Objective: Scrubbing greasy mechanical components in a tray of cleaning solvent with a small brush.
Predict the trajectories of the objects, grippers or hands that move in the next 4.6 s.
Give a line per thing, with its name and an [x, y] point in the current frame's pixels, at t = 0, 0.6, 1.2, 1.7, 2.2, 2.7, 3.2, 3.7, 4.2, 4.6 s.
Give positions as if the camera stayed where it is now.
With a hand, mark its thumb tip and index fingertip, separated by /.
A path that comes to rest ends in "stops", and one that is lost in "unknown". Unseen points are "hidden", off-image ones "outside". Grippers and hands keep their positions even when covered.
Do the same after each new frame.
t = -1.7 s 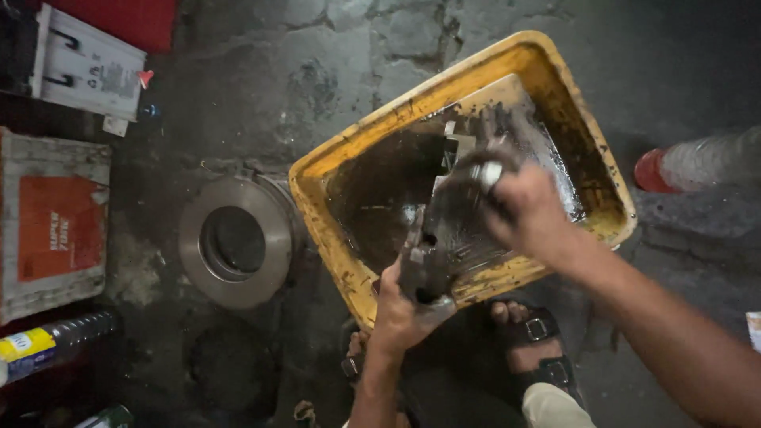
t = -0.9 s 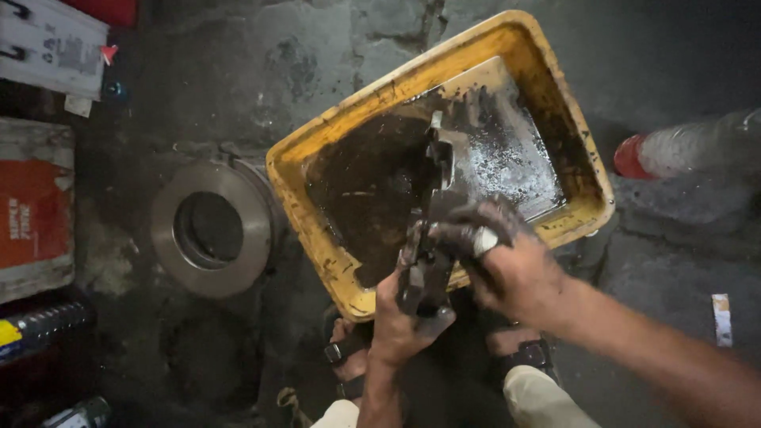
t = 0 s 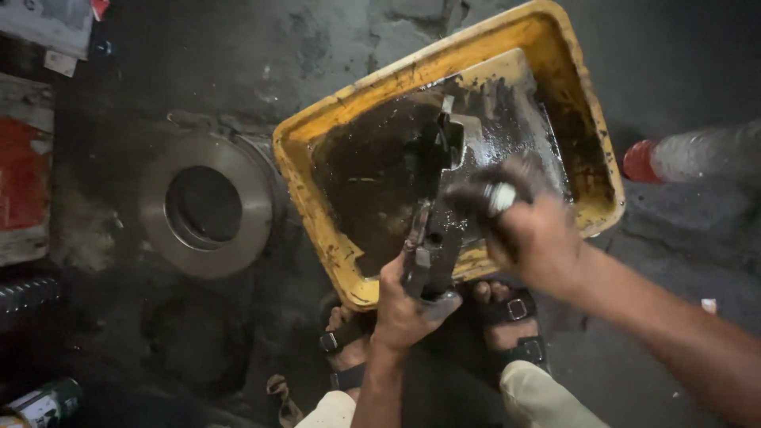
greasy metal clutch pressure plate: [444, 204] [450, 203] [453, 200] [451, 209] [454, 206] [429, 211] [435, 194] [426, 213] [436, 196] [440, 209]
small dark scrubbing brush: [483, 212] [480, 249] [485, 259] [513, 193] [516, 138] [482, 129] [475, 229] [449, 254] [454, 255] [473, 238]
left hand: [460, 295]/[442, 255] [466, 304]/[447, 263] [466, 303]/[446, 262] [467, 308]/[442, 240] [464, 309]/[447, 261] [426, 139]/[450, 167] [410, 186]/[453, 212] [404, 192]/[434, 233] [412, 193]/[446, 186] [423, 203]/[444, 204]
right hand: [488, 236]/[454, 194] [482, 264]/[452, 225] [489, 276]/[462, 219] [504, 198]/[483, 172] [498, 152]/[484, 140] [482, 148]/[489, 128] [479, 244]/[447, 203] [461, 278]/[420, 228] [458, 261]/[425, 228] [475, 247]/[444, 214]

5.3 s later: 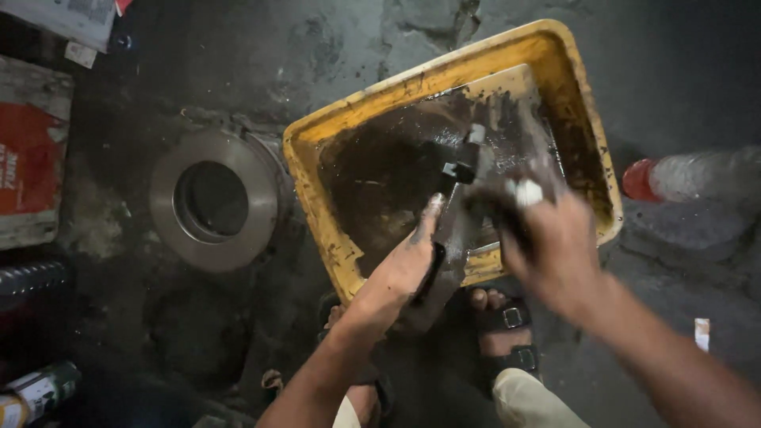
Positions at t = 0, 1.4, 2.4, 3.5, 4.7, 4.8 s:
greasy metal clutch pressure plate: [448, 226] [455, 236] [485, 165] [450, 189] [467, 209] [466, 206]
small dark scrubbing brush: [504, 212] [535, 157] [595, 88] [473, 236] [510, 207] [507, 246]
left hand: [432, 223]/[443, 209] [429, 227]/[430, 235] [468, 162]/[472, 181] [412, 189]/[454, 197] [433, 220]/[460, 237] [433, 219]/[460, 257]
right hand: [497, 230]/[473, 206] [514, 173]/[506, 159] [560, 110]/[550, 104] [474, 241]/[446, 201] [506, 213]/[480, 184] [506, 242]/[480, 217]

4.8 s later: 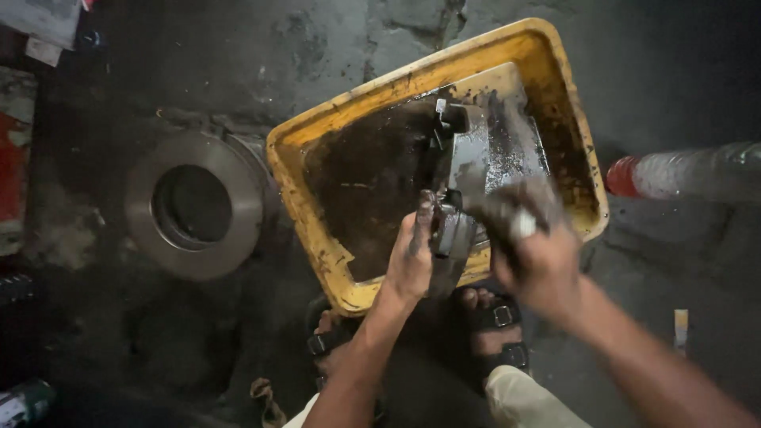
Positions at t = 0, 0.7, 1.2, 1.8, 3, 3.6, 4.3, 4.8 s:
greasy metal clutch pressure plate: [458, 196] [463, 203] [472, 209] [461, 203] [460, 199] [456, 199] [475, 219] [474, 223]
small dark scrubbing brush: [501, 232] [516, 166] [539, 186] [524, 257] [506, 265] [504, 287] [535, 198] [545, 167]
left hand: [427, 208]/[452, 247] [456, 226]/[477, 234] [453, 246]/[476, 248] [430, 245]/[461, 251] [425, 234]/[465, 238] [427, 236]/[463, 247] [462, 263]/[479, 260] [458, 269]/[474, 274]
right hand: [499, 229]/[475, 204] [513, 176]/[508, 161] [531, 196]/[515, 178] [518, 242]/[494, 216] [492, 279]/[481, 229] [489, 281]/[476, 241] [527, 212]/[514, 187] [530, 168]/[517, 155]

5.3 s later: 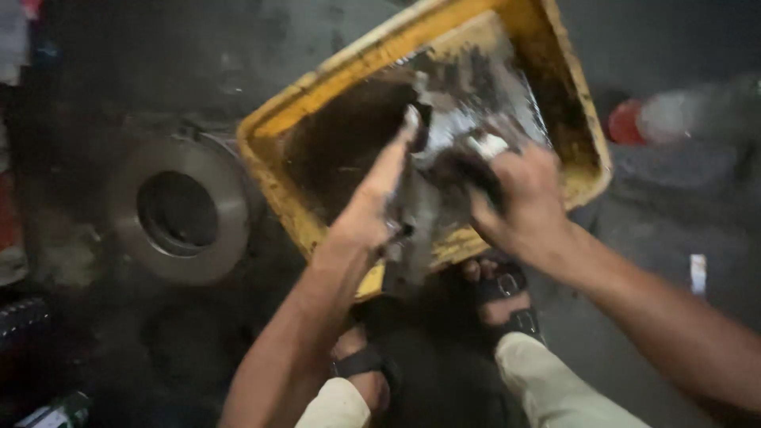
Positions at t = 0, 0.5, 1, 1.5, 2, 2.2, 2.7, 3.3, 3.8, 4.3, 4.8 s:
greasy metal clutch pressure plate: [419, 196] [433, 162] [416, 149] [432, 177] [423, 185] [419, 181] [414, 179] [417, 200] stops
small dark scrubbing brush: [473, 170] [480, 267] [458, 260] [496, 234] [457, 234] [458, 297] [455, 293] [467, 163] [457, 167] [461, 156] [456, 142]
left hand: [414, 125]/[456, 158] [448, 199]/[456, 168] [402, 167]/[434, 192] [446, 249]/[435, 201] [407, 201]/[442, 209] [410, 224]/[422, 204] [396, 199]/[429, 216] [396, 212]/[428, 214] [404, 220]/[426, 220] [398, 220]/[428, 221] [409, 233]/[418, 220]
right hand: [478, 199]/[471, 171] [476, 255]/[453, 218] [458, 252]/[431, 225] [494, 231]/[458, 219] [438, 272]/[425, 225] [446, 283]/[427, 254] [441, 299]/[418, 249] [458, 177]/[439, 159] [456, 173]/[435, 150] [463, 170]/[446, 149] [455, 157]/[450, 141]

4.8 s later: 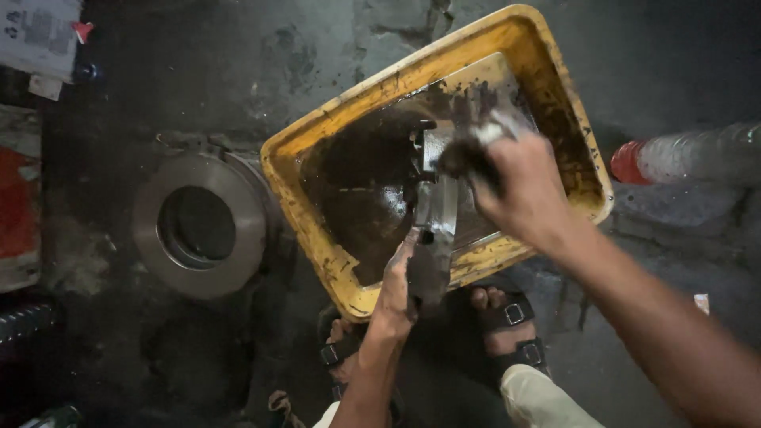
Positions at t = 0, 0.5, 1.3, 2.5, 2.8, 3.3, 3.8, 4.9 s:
greasy metal clutch pressure plate: [435, 214] [428, 218] [433, 219] [424, 221] [404, 227] [451, 167] [443, 197] [433, 209]
small dark scrubbing brush: [473, 160] [479, 174] [484, 175] [470, 126] [457, 149] [484, 205] [462, 324] [485, 253]
left hand: [426, 248]/[435, 235] [410, 241]/[433, 242] [415, 255]/[432, 255] [416, 271]/[420, 254] [380, 172]/[426, 196] [428, 139]/[469, 166] [414, 205]/[446, 227] [428, 246]/[438, 232]
right hand: [472, 174]/[467, 159] [476, 188]/[453, 161] [480, 181]/[464, 166] [465, 158]/[455, 133] [446, 163]/[437, 140] [474, 202]/[458, 167] [452, 330]/[428, 303] [479, 258]/[454, 214]

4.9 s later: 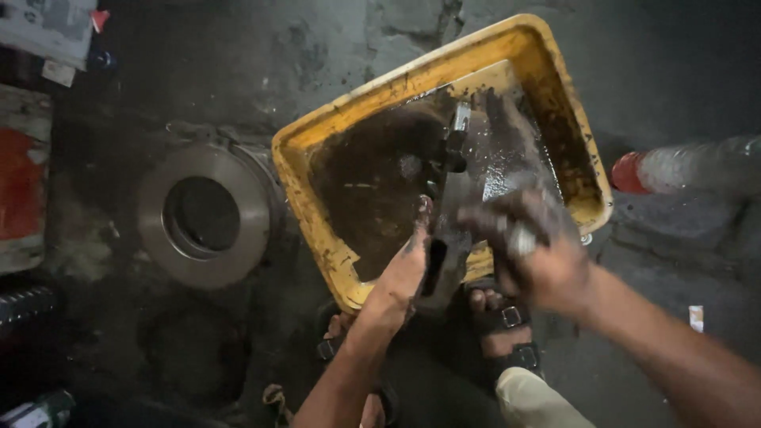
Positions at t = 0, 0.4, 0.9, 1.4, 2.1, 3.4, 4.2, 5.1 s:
greasy metal clutch pressure plate: [449, 208] [440, 221] [426, 195] [411, 191] [408, 181] [403, 179] [406, 188] [416, 187]
small dark scrubbing brush: [501, 247] [508, 232] [497, 131] [440, 176] [423, 182] [416, 270] [470, 255] [470, 200]
left hand: [444, 242]/[453, 231] [425, 230]/[448, 248] [375, 186]/[381, 172] [359, 154]/[360, 133] [351, 137]/[361, 132] [341, 138]/[349, 132] [329, 153]/[347, 152] [344, 153]/[361, 157]
right hand: [494, 253]/[472, 209] [495, 214]/[477, 199] [476, 120]/[480, 108] [433, 179]/[434, 161] [407, 173]/[401, 157] [421, 271]/[410, 253] [465, 252]/[462, 234] [466, 207]/[461, 194]

